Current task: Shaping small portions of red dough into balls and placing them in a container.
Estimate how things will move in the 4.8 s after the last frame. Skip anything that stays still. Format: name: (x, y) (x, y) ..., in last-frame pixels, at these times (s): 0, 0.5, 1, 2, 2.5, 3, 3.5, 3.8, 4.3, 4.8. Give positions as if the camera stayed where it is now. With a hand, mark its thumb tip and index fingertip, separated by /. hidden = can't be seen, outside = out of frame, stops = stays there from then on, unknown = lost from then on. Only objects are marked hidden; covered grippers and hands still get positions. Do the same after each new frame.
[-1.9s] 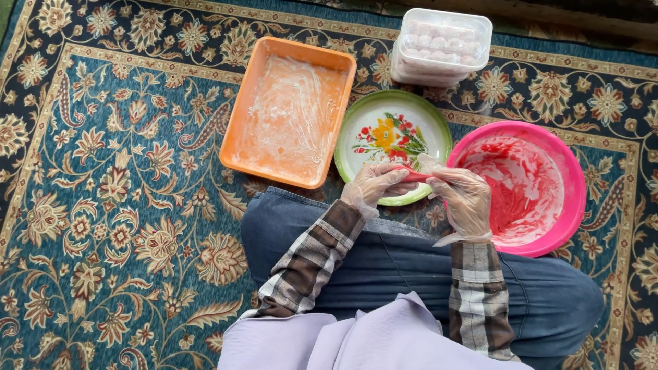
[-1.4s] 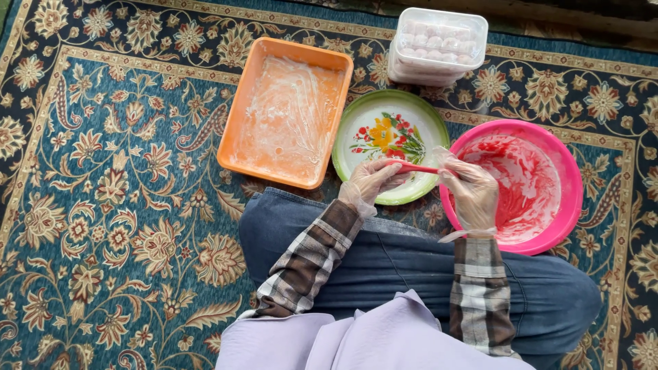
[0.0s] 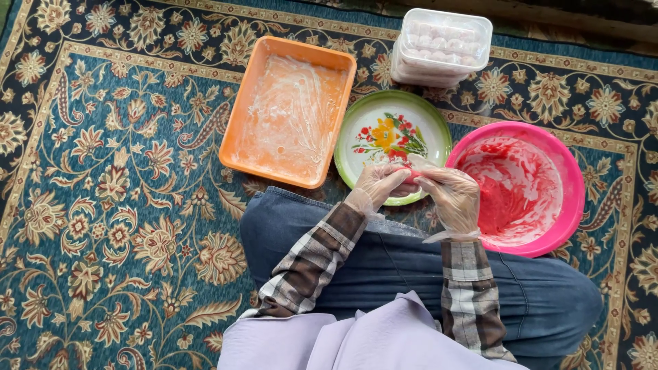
small piece of red dough: (412, 176) (419, 175) (410, 162) (405, 174) (417, 175) (416, 167) (401, 165) (401, 172) (415, 176) (413, 167)
left hand: (413, 172)/(416, 173) (407, 168)/(410, 167) (416, 169)/(415, 157) (413, 177)/(416, 174) (406, 172)/(410, 171) (407, 169)/(409, 161) (406, 171)/(406, 156) (412, 174)/(414, 166) (410, 173)/(412, 171) (408, 168)/(409, 160)
right hand: (414, 180)/(422, 170) (441, 182)/(451, 171) (421, 182)/(419, 153) (404, 180)/(409, 170) (435, 181)/(446, 170) (429, 176)/(431, 160) (423, 182)/(443, 147) (398, 183)/(395, 162) (430, 186)/(439, 174) (421, 176)/(425, 161)

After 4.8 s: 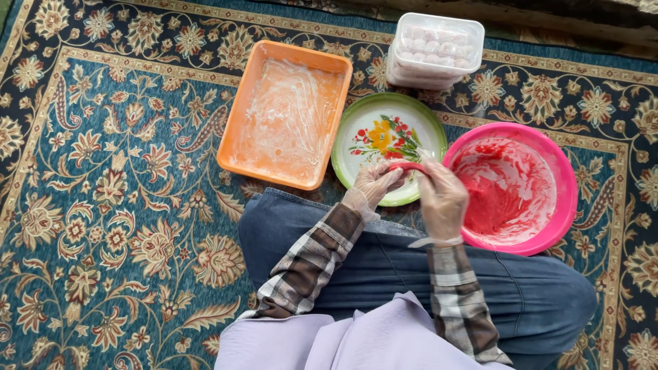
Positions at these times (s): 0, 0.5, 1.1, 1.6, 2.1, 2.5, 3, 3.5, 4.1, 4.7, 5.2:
small piece of red dough: (408, 166) (399, 169) (399, 171) (399, 172) (399, 169) (400, 166) (401, 163) (393, 171) (384, 181) (393, 163) (377, 189)
left hand: (404, 168)/(404, 160) (406, 171)/(410, 165) (381, 162)/(408, 156) (367, 160)/(406, 155) (373, 166)/(413, 155) (360, 157)/(401, 153) (383, 161)/(400, 144) (377, 177)/(376, 162) (367, 161)/(389, 147) (362, 160)/(387, 149) (354, 157)/(387, 148)
right hand: (416, 175)/(420, 160) (421, 163)/(418, 145) (378, 180)/(386, 142) (387, 192)/(402, 154) (404, 156)/(416, 119) (376, 226)/(384, 175) (389, 171)/(408, 129) (353, 228)/(365, 169) (374, 223)/(391, 171) (381, 171)/(397, 125) (382, 222)/(389, 163)

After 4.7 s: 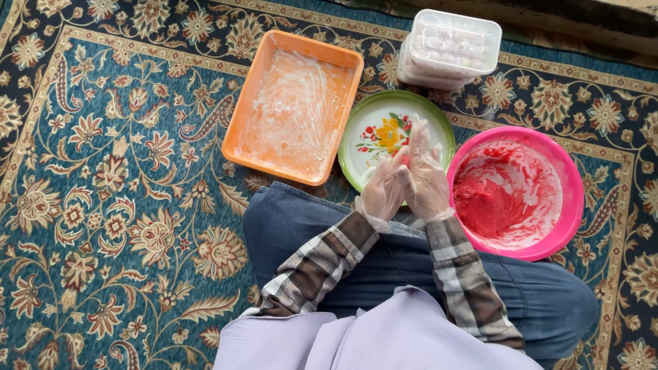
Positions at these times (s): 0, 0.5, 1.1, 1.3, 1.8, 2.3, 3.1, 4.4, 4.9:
small piece of red dough: (405, 160) (389, 186) (400, 173) (393, 183) (395, 174) (387, 187) (401, 183) (388, 165) (378, 165)
left hand: (373, 155)/(399, 146) (366, 152)/(400, 144) (376, 153)/(397, 140) (374, 159)/(395, 147) (385, 166)/(398, 150) (359, 162)/(388, 156) (326, 152)/(348, 139) (384, 173)/(381, 167) (380, 168)/(376, 165)
right hand: (397, 167)/(415, 122) (400, 220)/(408, 160) (393, 187)/(409, 148) (386, 214)/(404, 167) (397, 185)/(394, 154) (388, 218)/(391, 183) (418, 176)/(416, 171) (410, 182)/(410, 174) (411, 184)/(413, 174)

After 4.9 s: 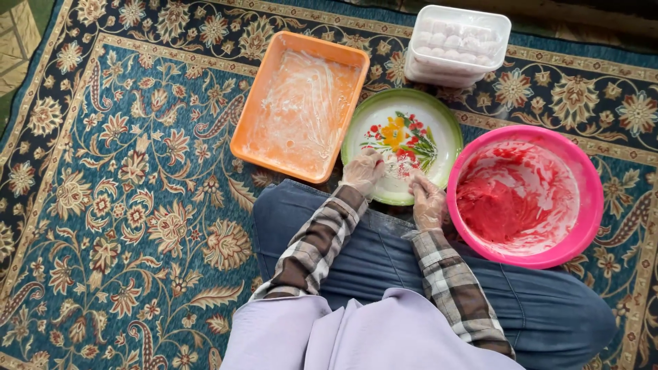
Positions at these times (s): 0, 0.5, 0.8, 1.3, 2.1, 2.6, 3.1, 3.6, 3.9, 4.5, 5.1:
left hand: (384, 168)/(380, 165) (386, 165)/(386, 162) (385, 166)/(380, 161) (383, 161)/(385, 166) (329, 146)/(333, 143) (327, 139)/(329, 138) (328, 141)/(330, 139) (331, 142)/(332, 140) stops
right hand: (413, 185)/(415, 175) (413, 183)/(416, 174) (413, 182)/(415, 173) (411, 182)/(414, 173) (386, 167)/(386, 155) (374, 184)/(378, 173) (386, 159)/(390, 166) (395, 154)/(401, 154) (372, 171)/(381, 170) (382, 169)/(381, 160) (365, 174)/(376, 158)

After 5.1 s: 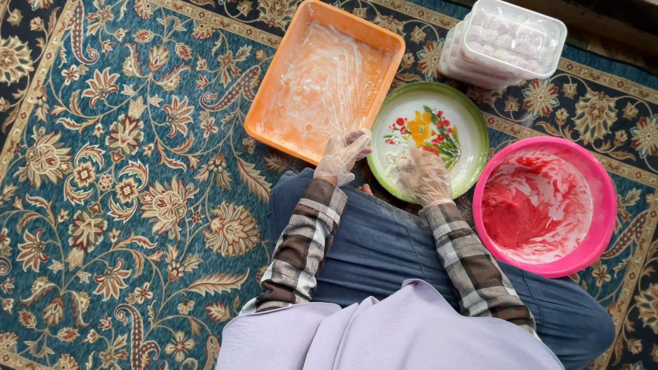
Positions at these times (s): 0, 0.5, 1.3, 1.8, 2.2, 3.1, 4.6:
small piece of red dough: (408, 163) (408, 164) (417, 168) (423, 170) (422, 170) (421, 171) (418, 174)
right hand: (395, 173)/(407, 157) (407, 172)/(416, 163) (401, 175)/(406, 173) (421, 166)/(423, 165) (415, 179)/(421, 177) (427, 175)/(426, 167) (421, 175)/(425, 173)

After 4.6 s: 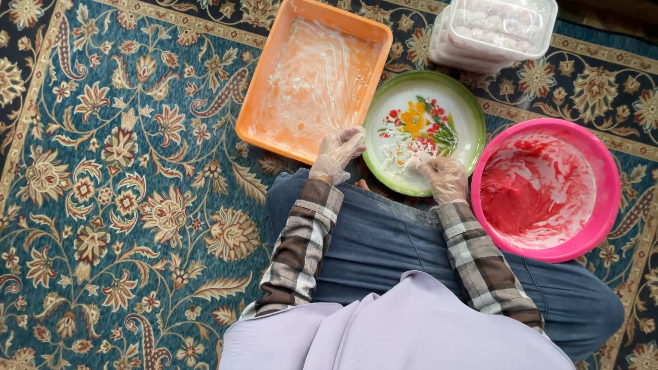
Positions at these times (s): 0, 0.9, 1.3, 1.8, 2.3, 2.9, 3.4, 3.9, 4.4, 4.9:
small piece of red dough: (414, 165) hidden hidden hidden hidden hidden (378, 45) stops
left hand: (365, 135)/(362, 130) (417, 175)/(421, 163) (415, 172)/(414, 164) (395, 94)/(392, 93) (383, 40)/(384, 44) (394, 31)/(394, 41) (436, 105)/(434, 106) (444, 188)/(436, 188) (466, 204)/(455, 204) (465, 178)/(463, 179)
right hand: (416, 167)/(420, 165) (447, 173)/(440, 179) (447, 171)/(441, 176) (452, 163)/(444, 174) (454, 157)/(442, 169) (451, 155)/(441, 169) (443, 159)/(438, 168) (441, 184)/(449, 181) (448, 196)/(453, 189) (459, 189)/(463, 184)

